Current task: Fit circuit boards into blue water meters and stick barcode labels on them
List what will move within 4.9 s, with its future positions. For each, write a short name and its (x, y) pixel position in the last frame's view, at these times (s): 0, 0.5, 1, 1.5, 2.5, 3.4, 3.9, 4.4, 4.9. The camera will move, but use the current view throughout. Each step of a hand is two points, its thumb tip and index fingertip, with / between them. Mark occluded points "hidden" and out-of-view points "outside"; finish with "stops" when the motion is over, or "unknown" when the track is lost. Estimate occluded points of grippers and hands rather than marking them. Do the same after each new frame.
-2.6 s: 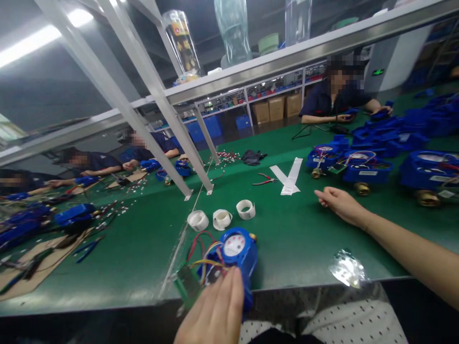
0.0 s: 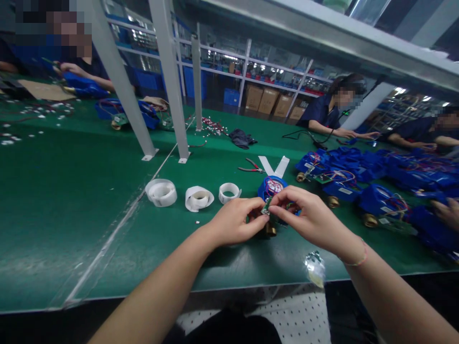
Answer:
green circuit board with display: (268, 205) (272, 210) (274, 209) (279, 209) (318, 189) hidden hidden (283, 219) (283, 219)
left hand: (267, 218)/(263, 221) (267, 213)/(261, 215) (270, 214)/(262, 216) (279, 219)/(274, 216) (264, 202)/(260, 206) (252, 231)/(250, 230) (251, 231)/(252, 231) (255, 226)/(255, 224) (167, 209)/(165, 192)
right hand: (272, 208)/(273, 210) (360, 255)/(360, 260) (311, 265)/(317, 249) (287, 227)/(293, 217) (326, 200)/(321, 200) unknown

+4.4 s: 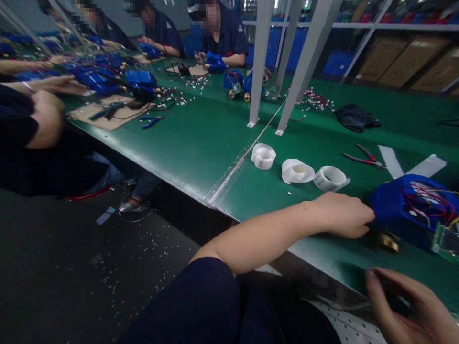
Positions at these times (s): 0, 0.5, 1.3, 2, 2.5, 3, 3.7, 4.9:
white barcode label roll: (263, 157) (265, 157) (327, 263) (331, 263) (335, 268) (329, 262) (328, 259) (341, 269)
left hand: (369, 228)/(363, 226) (274, 171)/(276, 156) (357, 288)/(346, 289) (349, 274)/(341, 278) (364, 291)/(349, 293) (346, 273)/(336, 276) (341, 266)/(329, 269) (366, 304)/(353, 294)
right hand: (368, 281)/(377, 273) (361, 286)/(362, 272) (402, 316)/(379, 300) (371, 320)/(368, 302) (365, 317)/(362, 310) (368, 313)/(362, 305) (367, 304)/(359, 302) (388, 293)/(361, 297)

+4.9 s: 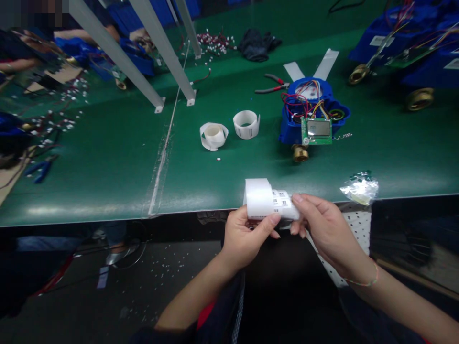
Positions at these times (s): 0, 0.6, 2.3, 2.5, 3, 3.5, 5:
blue water meter: (311, 115) (311, 115) (311, 115) (311, 115) (314, 114) (312, 125) (346, 131)
green circuit board with display: (316, 131) (316, 131) (316, 131) (316, 131) (337, 113) (392, 63) hidden
white barcode label roll: (263, 199) (259, 200) (170, 142) (175, 139) stops
small white barcode label: hidden hidden (337, 193) (364, 174) (436, 52) hidden (370, 105)
left hand: (281, 214)/(276, 211) (275, 217)/(274, 213) (182, 151)/(179, 147) (182, 144)/(173, 140) (283, 146)/(302, 114) (293, 144)/(312, 128) (320, 145)/(337, 118)
right hand: (292, 196)/(285, 209) (289, 211)/(292, 192) (344, 207)/(344, 193) (345, 205)/(364, 179) (352, 122)/(441, 55) (436, 49)/(413, 65) (392, 99)/(398, 108)

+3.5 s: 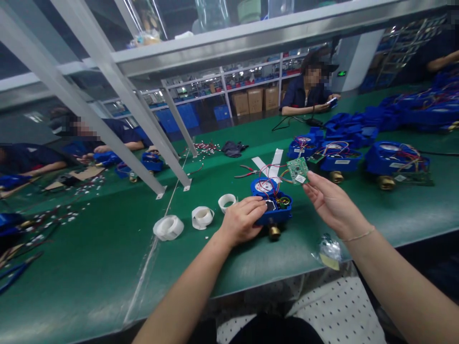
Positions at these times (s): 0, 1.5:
blue water meter: (270, 204) (283, 216)
left hand: (261, 221)/(269, 209) (270, 227)/(273, 209)
right hand: (307, 173)/(306, 175) (288, 205)/(294, 209)

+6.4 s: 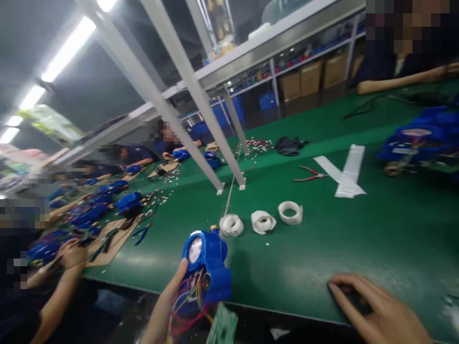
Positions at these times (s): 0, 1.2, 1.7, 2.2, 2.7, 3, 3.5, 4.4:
blue water meter: (204, 268) (335, 224) (333, 214) (336, 213) stops
green circuit board with display: (224, 325) (379, 270) (374, 256) (390, 255) (381, 254) (406, 239) (394, 241) (356, 246)
left hand: (193, 256)/(208, 255) (324, 211)/(328, 218) (317, 204)/(326, 215) (318, 204)/(330, 217) (318, 204)/(329, 218) (326, 212)/(320, 224) (355, 237)/(327, 219) (375, 262)/(366, 250)

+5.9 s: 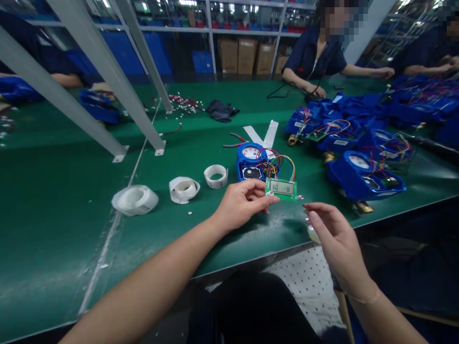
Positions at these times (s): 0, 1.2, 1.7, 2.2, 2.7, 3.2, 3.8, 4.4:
green circuit board with display: (281, 189) (282, 196) (271, 200) (269, 201) (272, 202) stops
white barcode label roll: (216, 176) (216, 176) (216, 176) (216, 176) (216, 176) (216, 175) (243, 238) (252, 254)
left hand: (280, 200)/(269, 193) (268, 214)/(258, 203) (265, 217)/(262, 206) (261, 214)/(259, 211) (256, 214)/(254, 213) (216, 185)/(217, 184) (251, 263)/(245, 260) (248, 265)/(244, 291)
right hand: (310, 212)/(307, 203) (268, 206)/(286, 178) (261, 212)/(280, 181) (260, 214)/(280, 183) (263, 216)/(279, 185) (278, 209)/(294, 187) (259, 265)/(258, 255) (273, 278)/(270, 282)

